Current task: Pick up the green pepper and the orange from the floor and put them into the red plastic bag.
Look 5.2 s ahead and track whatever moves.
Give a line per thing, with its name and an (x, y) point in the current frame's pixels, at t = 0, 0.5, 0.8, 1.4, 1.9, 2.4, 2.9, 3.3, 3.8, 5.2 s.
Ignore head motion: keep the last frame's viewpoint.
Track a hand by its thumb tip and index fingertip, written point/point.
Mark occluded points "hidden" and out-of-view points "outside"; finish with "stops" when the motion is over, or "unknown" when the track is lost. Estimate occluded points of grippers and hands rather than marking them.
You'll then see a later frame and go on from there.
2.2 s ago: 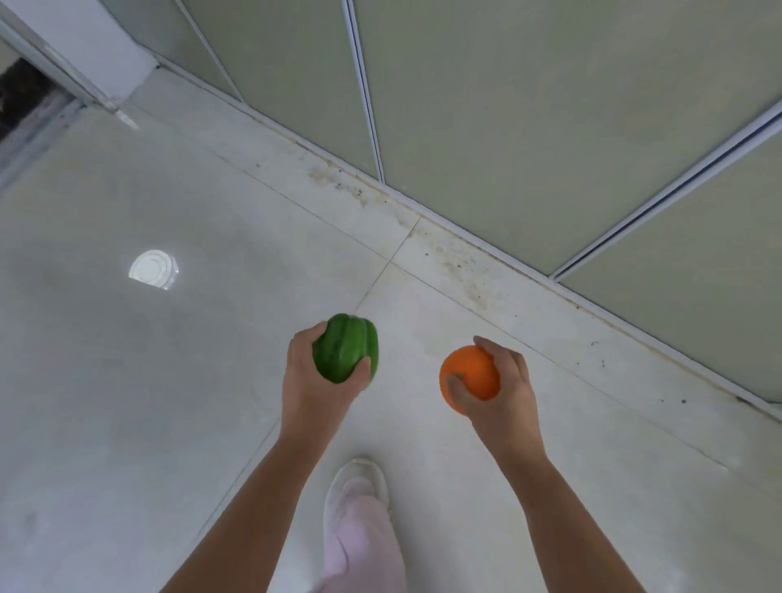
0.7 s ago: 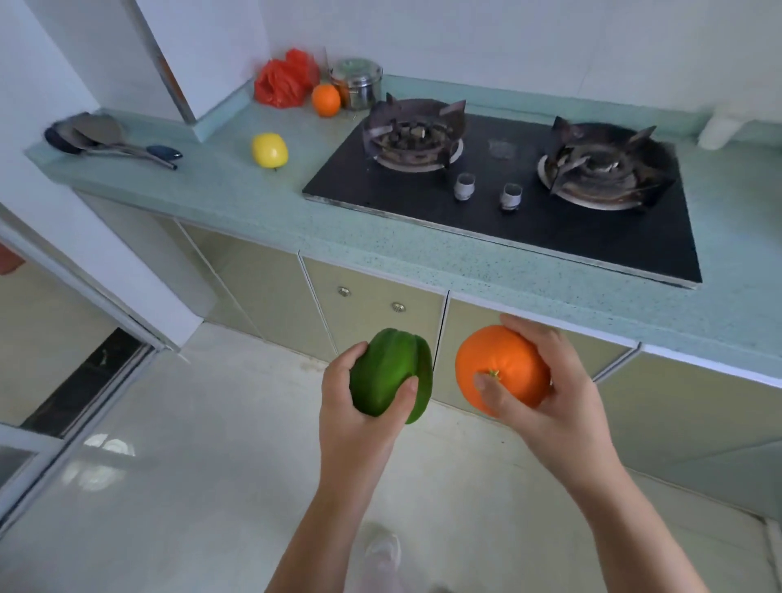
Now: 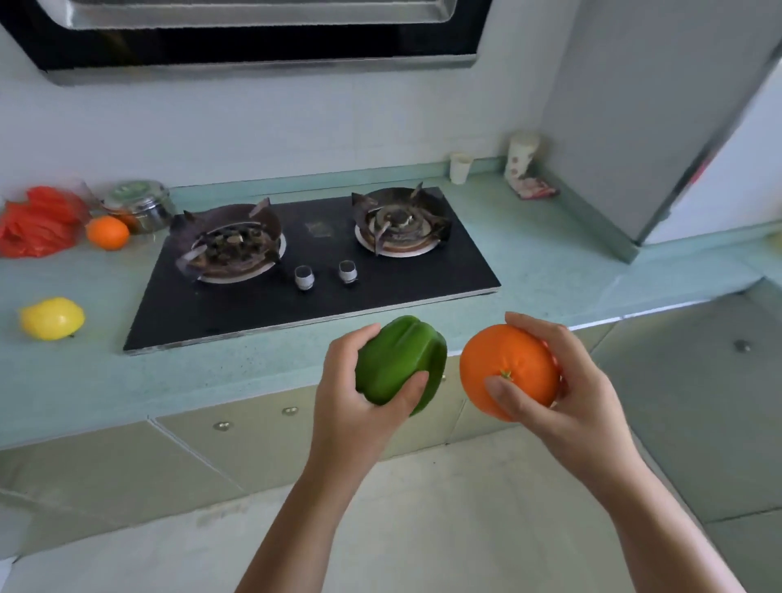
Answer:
green bell pepper: (401, 363) (674, 364) outside outside outside outside outside outside outside outside
large orange: (510, 372) outside outside outside outside outside outside outside outside outside
left hand: (426, 379)/(387, 323) (738, 386)/(689, 320) outside outside outside outside outside outside outside outside
right hand: (494, 389)/(506, 316) outside outside outside outside outside outside outside outside outside

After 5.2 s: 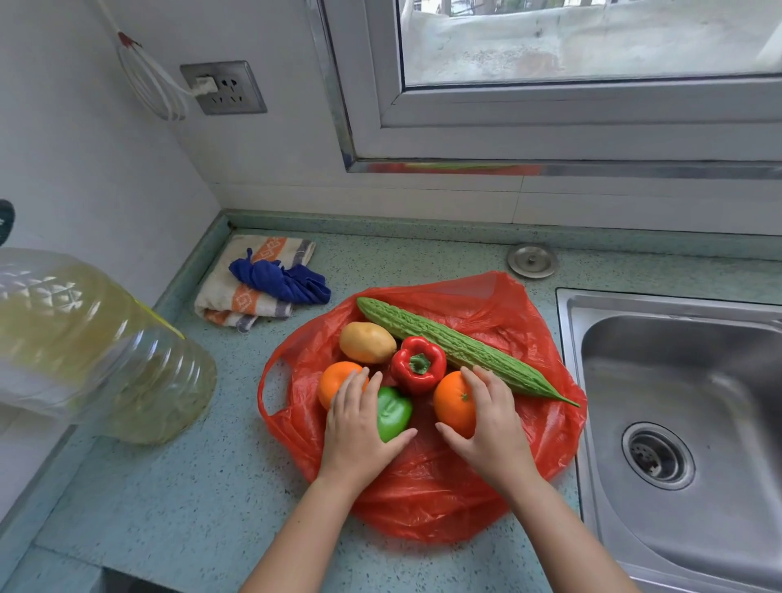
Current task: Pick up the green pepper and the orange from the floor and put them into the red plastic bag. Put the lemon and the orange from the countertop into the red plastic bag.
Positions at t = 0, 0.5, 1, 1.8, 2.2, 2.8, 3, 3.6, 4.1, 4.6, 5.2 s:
left hand: (417, 428)/(378, 379) (417, 421)/(377, 375) (371, 443)/(348, 404) outside outside unknown
right hand: (438, 426)/(462, 367) (431, 420)/(454, 363) (415, 432)/(423, 396) outside outside outside unknown

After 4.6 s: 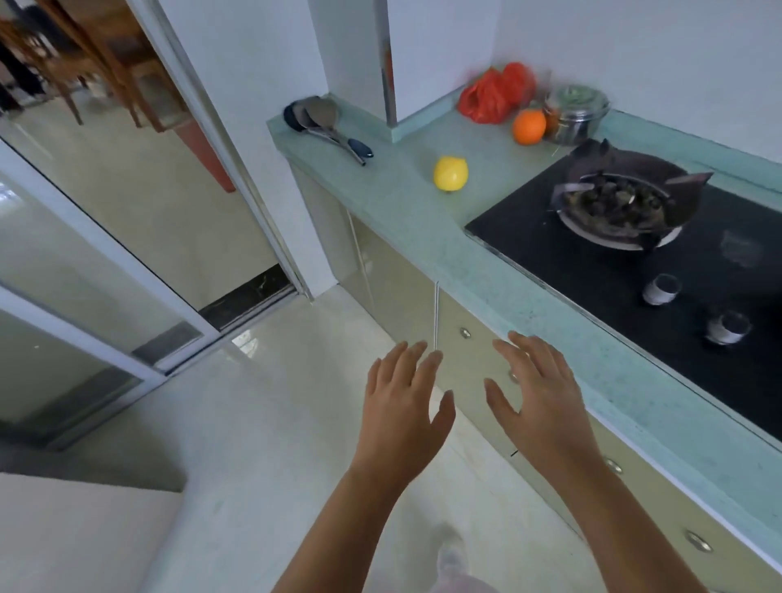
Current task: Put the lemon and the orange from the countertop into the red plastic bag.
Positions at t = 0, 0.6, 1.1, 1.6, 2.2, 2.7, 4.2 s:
yellow lemon: (451, 174) (451, 174) (451, 174) (458, 173) (477, 140) (478, 137) (465, 149)
orange: (529, 126) (529, 126) (529, 126) (529, 126) (529, 126) (525, 124) (514, 136)
left hand: (446, 389)/(435, 356) (351, 214)/(352, 202) (410, 173)/(414, 166) (458, 189)/(464, 164) (488, 137)/(485, 133) (492, 132)/(487, 131) (476, 147)/(474, 137)
right hand: (487, 378)/(496, 348) (401, 209)/(411, 187) (440, 172)/(456, 153) (489, 149)/(506, 137) (520, 124)/(538, 110) (512, 127)/(530, 108) (491, 134)/(519, 109)

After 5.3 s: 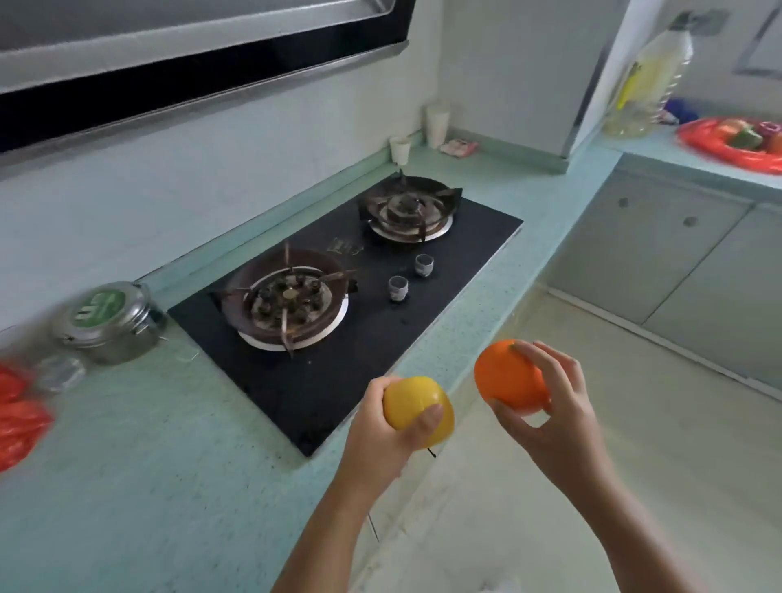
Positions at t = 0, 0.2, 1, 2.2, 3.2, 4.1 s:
yellow lemon: (418, 411) (539, 371) (750, 273) outside (767, 109) (781, 115)
orange: (512, 375) (621, 352) outside outside outside outside
left hand: (442, 410)/(412, 380) (573, 370)/(527, 344) outside/(732, 252) outside outside/(755, 109) outside/(776, 108)
right hand: (488, 404)/(506, 348) (591, 377)/(629, 321) outside outside outside outside

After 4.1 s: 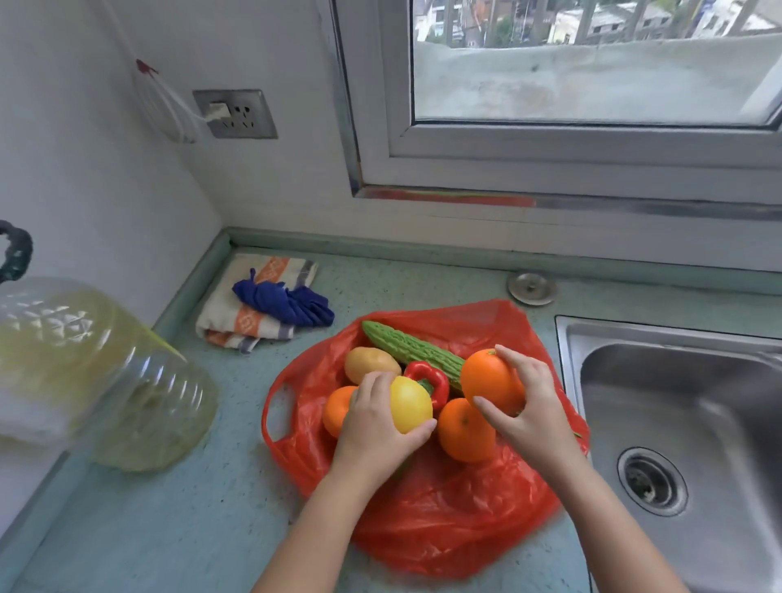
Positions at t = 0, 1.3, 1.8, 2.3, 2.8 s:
yellow lemon: (406, 406) (430, 417) (447, 432) (430, 439) (427, 441)
orange: (494, 383) (462, 327) stops
left hand: (437, 418)/(397, 367) (468, 436)/(435, 376) (484, 459)/(451, 391) (453, 480)/(425, 394) (452, 472)/(427, 394)
right hand: (473, 399)/(492, 344) (452, 343)/(463, 299) (468, 407)/(473, 359) (465, 441)/(463, 396) (454, 434)/(451, 393)

